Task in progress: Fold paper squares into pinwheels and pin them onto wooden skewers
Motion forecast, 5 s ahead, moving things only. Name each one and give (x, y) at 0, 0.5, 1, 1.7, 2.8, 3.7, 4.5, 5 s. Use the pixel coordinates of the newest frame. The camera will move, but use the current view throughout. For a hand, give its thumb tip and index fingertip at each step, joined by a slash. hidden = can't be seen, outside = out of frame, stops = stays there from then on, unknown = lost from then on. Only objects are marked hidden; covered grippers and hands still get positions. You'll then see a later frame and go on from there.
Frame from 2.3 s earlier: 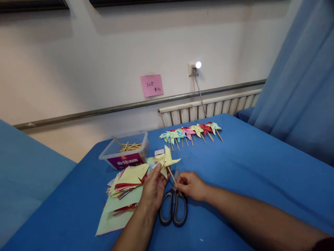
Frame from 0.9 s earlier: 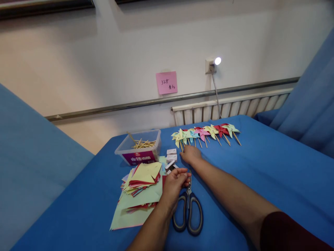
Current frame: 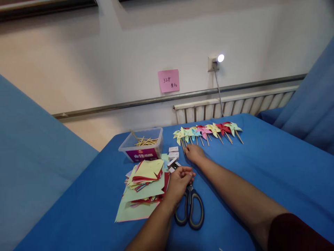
yellow paper square with diagonal slits: (149, 168) (149, 168) (157, 166) (158, 164) (147, 155) (202, 168) (194, 167) (194, 166)
left hand: (194, 174)/(192, 170) (191, 173)/(192, 170) (162, 169)/(156, 165) (159, 168)/(158, 170) (143, 159)/(142, 158) (192, 178)/(199, 179) (192, 168)/(190, 164) (191, 167)/(188, 171)
right hand: (186, 149)/(187, 151) (196, 178)/(194, 172) (194, 186)/(191, 185) (193, 185)/(191, 186) (194, 185)/(191, 184) (207, 155)/(195, 159) (200, 164)/(197, 165) (201, 163)/(199, 166)

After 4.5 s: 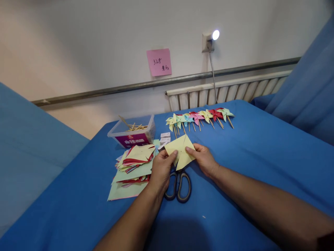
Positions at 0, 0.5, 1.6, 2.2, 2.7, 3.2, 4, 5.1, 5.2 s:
yellow paper square with diagonal slits: (181, 151) (181, 150) (173, 152) (175, 152) (175, 153) (176, 152) (182, 157) (185, 152) (185, 152)
left hand: (179, 151)/(177, 149) (177, 151)/(176, 156) (173, 149)/(171, 143) (176, 149)/(176, 144) (179, 151)/(178, 146) (182, 156)/(180, 146) (183, 161)/(179, 150) (183, 155)/(176, 145) (185, 155)/(184, 148)
right hand: (187, 148)/(185, 150) (188, 147)/(186, 151) (185, 163)/(178, 152) (183, 158)/(185, 161) (184, 157)/(185, 161) (184, 157)/(186, 161) (189, 151)/(192, 137) (187, 150)/(190, 145) (187, 150)/(190, 144)

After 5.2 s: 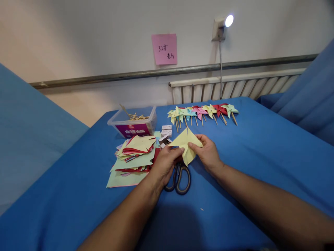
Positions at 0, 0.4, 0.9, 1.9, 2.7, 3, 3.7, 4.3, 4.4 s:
yellow paper square with diagonal slits: (186, 145) (185, 147) (175, 143) (176, 142) (178, 146) (179, 145) (180, 146) (185, 152) (185, 152)
left hand: (186, 148)/(185, 141) (188, 152)/(187, 143) (177, 144)/(177, 140) (180, 146)/(180, 141) (185, 149)/(182, 143) (186, 150)/(182, 143) (185, 151)/(182, 144) (184, 158)/(182, 148) (184, 159)/(182, 148)
right hand: (188, 144)/(191, 138) (186, 147)/(189, 141) (190, 155)/(182, 143) (184, 153)/(184, 153) (186, 151)/(188, 154) (185, 151)/(188, 154) (185, 152)/(188, 153) (184, 155)/(185, 145) (184, 156)/(185, 146)

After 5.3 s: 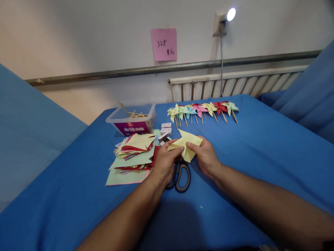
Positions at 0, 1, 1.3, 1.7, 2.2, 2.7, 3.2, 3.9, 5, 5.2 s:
yellow paper square with diagonal slits: (186, 144) (175, 141) (176, 141) (178, 143) (179, 145) (178, 146) (179, 146) (179, 147) stops
left hand: (185, 147)/(179, 140) (174, 141)/(173, 134) (176, 143)/(175, 136) (179, 144)/(177, 137) (182, 146)/(179, 141) (182, 146)/(178, 141) (182, 146)/(178, 142) (184, 147)/(180, 143) (185, 149)/(178, 144) (186, 150)/(178, 144)
right hand: (187, 143)/(190, 139) (189, 151)/(185, 138) (183, 155)/(181, 150) (182, 153)/(182, 153) (185, 149)/(187, 152) (185, 149)/(187, 152) (185, 148)/(187, 152) (186, 148)/(188, 152) (187, 150)/(189, 153) (187, 151)/(189, 154)

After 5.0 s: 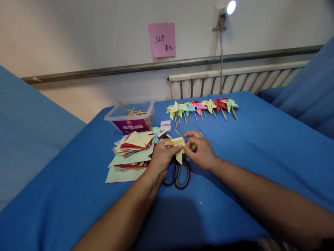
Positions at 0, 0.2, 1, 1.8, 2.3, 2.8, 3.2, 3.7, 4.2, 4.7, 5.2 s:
yellow paper square with diagonal slits: (179, 146) (179, 146) (180, 145) (184, 141) (184, 141) (182, 142) (175, 141) (178, 141) (180, 142) stops
left hand: (184, 146)/(177, 141) (185, 147)/(178, 142) (184, 147)/(179, 142) (183, 145)/(175, 135) (186, 145)/(183, 138) (182, 143)/(180, 137) (175, 140)/(175, 134) (181, 143)/(178, 137) (183, 145)/(177, 138) stops
right hand: (186, 148)/(188, 151) (186, 148)/(188, 151) (185, 147)/(187, 146) (186, 140)/(190, 135) (185, 140)/(191, 137) (186, 141)/(189, 134) (183, 153)/(180, 150) (184, 146)/(185, 149) stops

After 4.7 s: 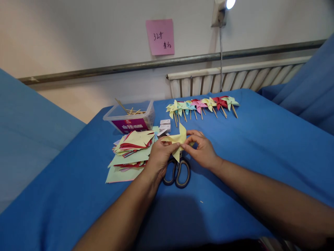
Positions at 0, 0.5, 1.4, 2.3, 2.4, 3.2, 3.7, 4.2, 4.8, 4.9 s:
yellow paper square with diagonal slits: (180, 141) (181, 142) (183, 145) (184, 144) (182, 141) (154, 127) stops
left hand: (181, 143)/(177, 140) (182, 144)/(178, 139) (184, 148)/(181, 141) (184, 146)/(178, 141) (181, 143)/(174, 139) (154, 131)/(148, 128) stops
right hand: (183, 144)/(185, 147) (185, 145)/(186, 147) (183, 143)/(186, 136) (182, 142)/(187, 137) (187, 137)/(188, 135) (170, 143)/(166, 141) (164, 140)/(161, 131) (163, 141)/(159, 134) (160, 141)/(157, 138) (159, 139)/(157, 136)

